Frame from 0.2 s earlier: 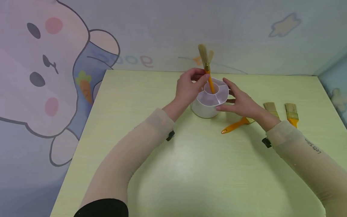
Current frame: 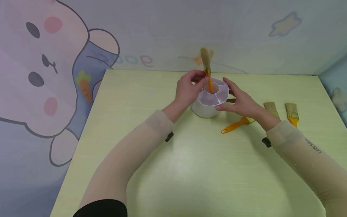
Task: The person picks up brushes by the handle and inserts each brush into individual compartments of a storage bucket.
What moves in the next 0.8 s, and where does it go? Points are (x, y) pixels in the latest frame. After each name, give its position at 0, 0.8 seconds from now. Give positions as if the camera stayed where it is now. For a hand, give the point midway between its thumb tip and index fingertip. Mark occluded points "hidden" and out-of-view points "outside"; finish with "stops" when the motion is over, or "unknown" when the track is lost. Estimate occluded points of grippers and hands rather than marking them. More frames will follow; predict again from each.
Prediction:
left hand: (204, 79) (202, 87)

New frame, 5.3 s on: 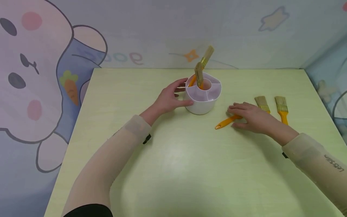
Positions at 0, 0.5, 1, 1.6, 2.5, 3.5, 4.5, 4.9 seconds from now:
right hand: (226, 119) (231, 120) (233, 123) (235, 117) (230, 115) (228, 114) stops

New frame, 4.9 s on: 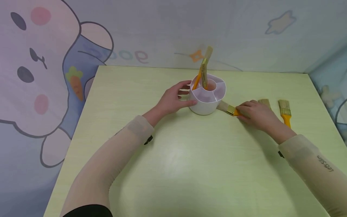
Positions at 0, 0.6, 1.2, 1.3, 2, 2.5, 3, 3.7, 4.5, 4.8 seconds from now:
orange-handled paintbrush: (237, 112) (239, 111) (242, 108) (244, 105) (238, 79) (219, 85) (215, 92) (204, 93) (194, 90) (194, 90)
right hand: (232, 113) (234, 112) (235, 109) (237, 107) (229, 86) (215, 90) (212, 95) (204, 98) (210, 98) (222, 96)

